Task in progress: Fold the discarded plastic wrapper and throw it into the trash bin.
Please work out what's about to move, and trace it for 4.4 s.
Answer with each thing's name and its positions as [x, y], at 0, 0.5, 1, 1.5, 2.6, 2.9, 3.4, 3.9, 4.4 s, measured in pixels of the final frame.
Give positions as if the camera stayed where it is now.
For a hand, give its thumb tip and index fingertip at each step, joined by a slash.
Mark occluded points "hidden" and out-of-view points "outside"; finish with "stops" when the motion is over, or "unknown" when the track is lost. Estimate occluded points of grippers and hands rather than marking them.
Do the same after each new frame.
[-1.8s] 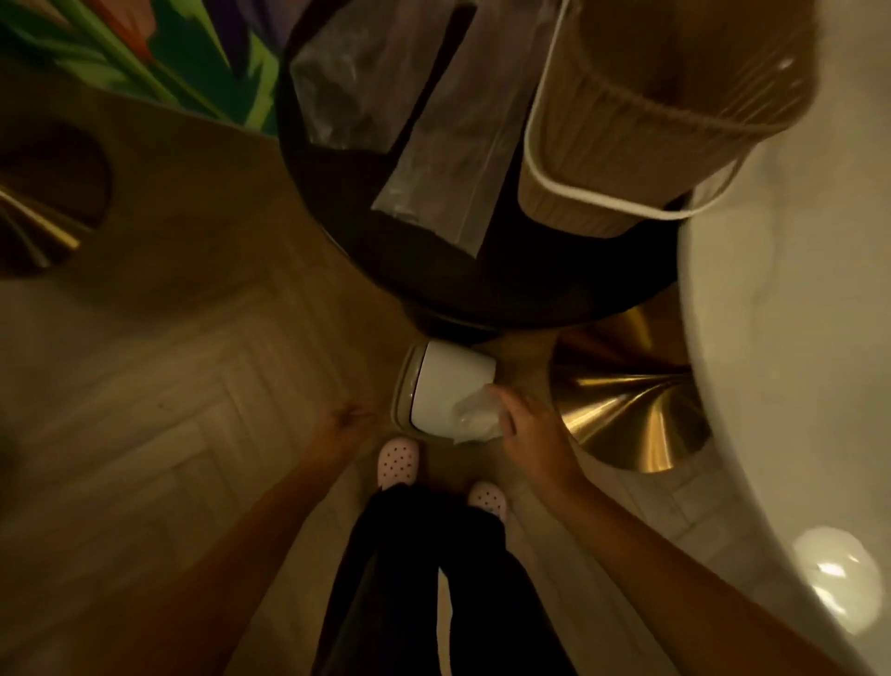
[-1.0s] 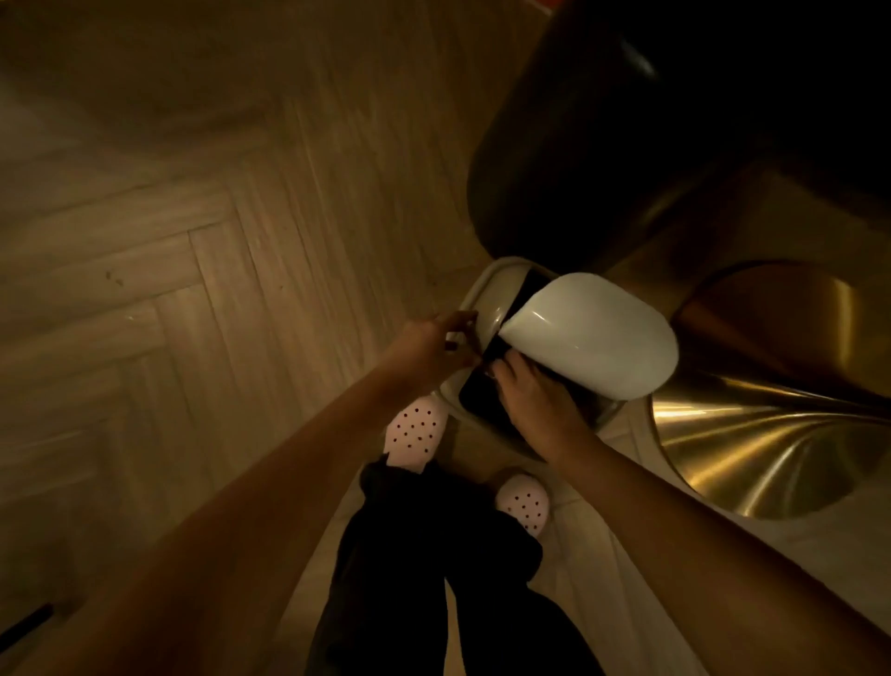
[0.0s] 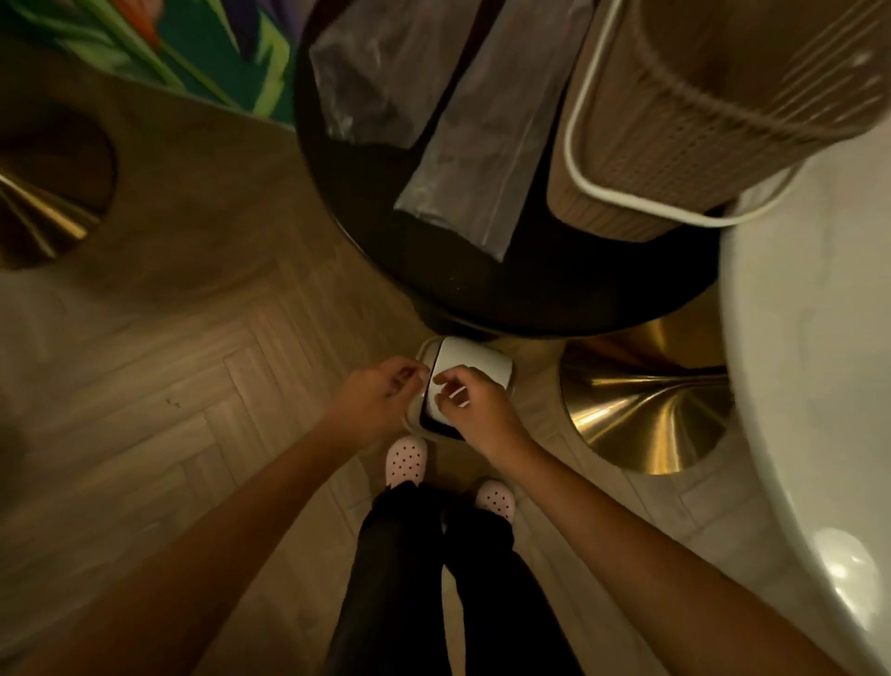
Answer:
clear plastic wrapper: [494, 123] [494, 123] [482, 155] [429, 154] [680, 325] [715, 346] [720, 319] [694, 316] [685, 308]
left hand: [423, 372]/[427, 365] [417, 183]/[399, 170] [419, 243]/[410, 235] [396, 137]/[415, 165] [890, 182]/outside [888, 358]/[841, 295] [876, 355]/[836, 312] [752, 233]/[747, 328] [805, 308]/[739, 251]
right hand: [437, 393]/[434, 376] [507, 202]/[533, 195] [487, 245]/[492, 237] [512, 310]/[502, 289] outside outside outside/[887, 286] outside/[862, 311] [861, 402]/[823, 359]

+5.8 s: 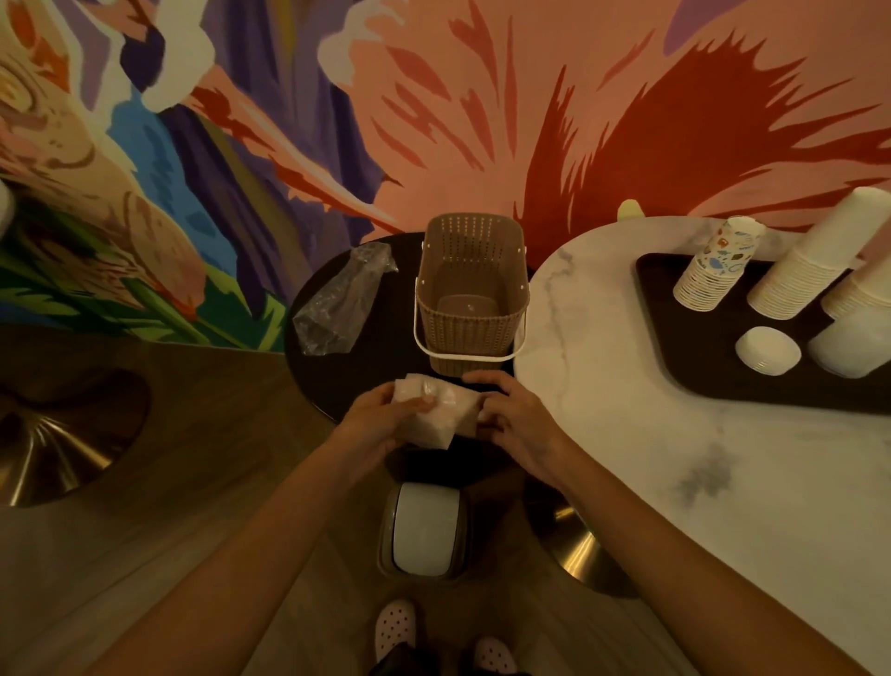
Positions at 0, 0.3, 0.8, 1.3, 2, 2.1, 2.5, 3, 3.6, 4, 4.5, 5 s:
clear plastic wrapper: [437, 410] [415, 441] [414, 500] [407, 544] hidden hidden hidden hidden hidden hidden hidden hidden
clear plastic wrapper: [343, 302] [343, 302] [343, 302] [343, 302] [343, 302] [343, 302] [343, 302] [343, 302] [350, 304] [337, 323] [356, 312] [465, 337]
white swing lid of trash bin: [426, 528] [426, 528] [426, 528] [430, 511] [450, 508] [443, 506] [426, 525] stops
left hand: [431, 397]/[424, 380] [410, 433]/[404, 420] [343, 517]/[350, 519] [387, 544]/[378, 521] [387, 549]/[385, 538] [386, 553]/[384, 539] [369, 531]/[374, 517] [316, 428]/[324, 416] [301, 305]/[302, 315] [285, 320]/[316, 342] [327, 282]/[346, 298] [409, 301]/[428, 308]
right hand: [469, 405]/[457, 379] [428, 450]/[441, 419] [429, 494]/[427, 474] [412, 541]/[411, 536] [417, 563]/[420, 564] [414, 556]/[414, 554] [402, 517]/[399, 511] [381, 409]/[379, 404] [352, 313]/[360, 324] [340, 326]/[337, 327] [343, 308]/[353, 311] [490, 296]/[486, 297]

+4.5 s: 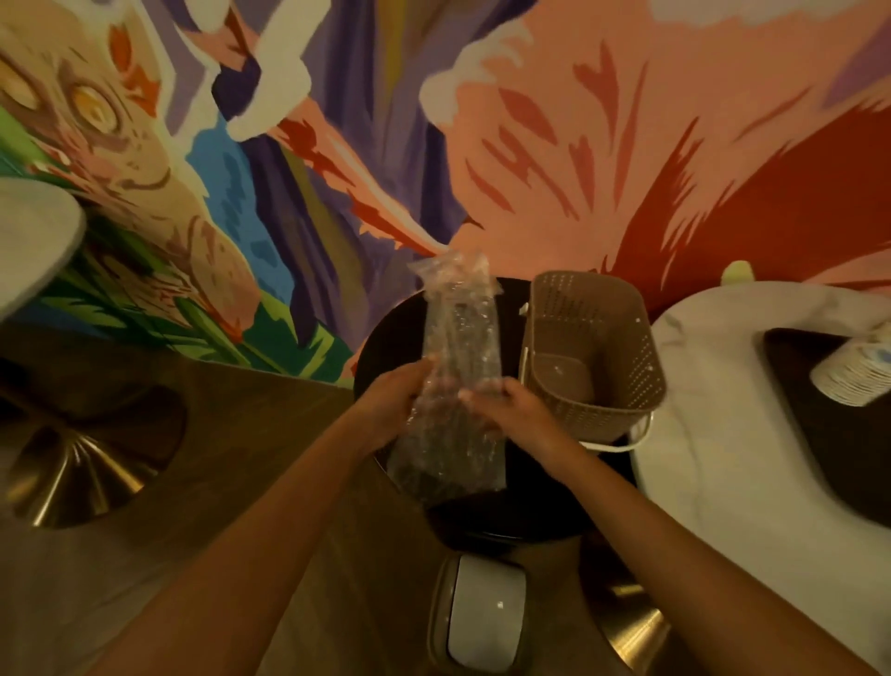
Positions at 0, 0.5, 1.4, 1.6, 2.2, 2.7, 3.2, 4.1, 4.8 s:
clear plastic wrapper: [454, 383] [590, 430] [622, 452] [644, 450] [606, 457] [601, 448] [610, 465] [618, 462] [591, 489]
left hand: [437, 356]/[452, 372] [546, 395]/[566, 404] [660, 387]/[664, 429] [679, 454]/[658, 436] [607, 458]/[609, 432] [600, 402]/[626, 451] [642, 477]/[631, 424] [638, 429]/[654, 485] [603, 501]/[598, 490]
right hand: [459, 392]/[465, 392] [655, 402]/[651, 404] [762, 440]/[727, 435] [781, 408]/[746, 384] [697, 500]/[675, 448] [705, 472]/[664, 452] [678, 479]/[659, 443] [714, 480]/[680, 471] [649, 513]/[646, 473]

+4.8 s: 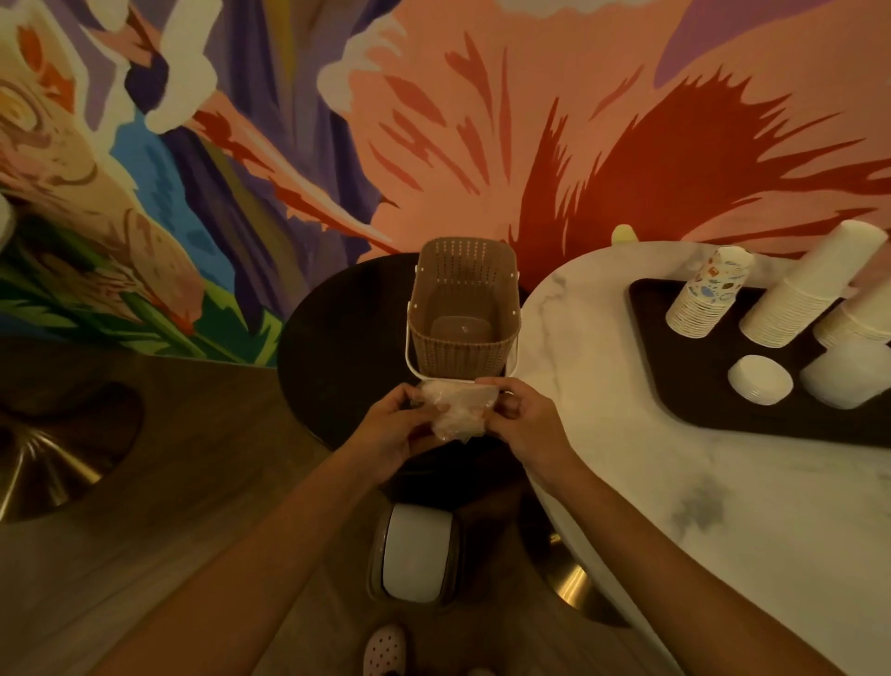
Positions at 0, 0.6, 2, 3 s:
clear plastic wrapper: [457, 410] [424, 516] hidden hidden
white swing lid of trash bin: [416, 553] [416, 553] [441, 522] [445, 525]
left hand: [441, 407]/[437, 398] [315, 518]/[318, 505] [380, 566]/[376, 550] [384, 560]/[378, 537]
right hand: [475, 412]/[475, 382] [439, 504]/[419, 502] [407, 585]/[406, 576] [407, 588]/[412, 583]

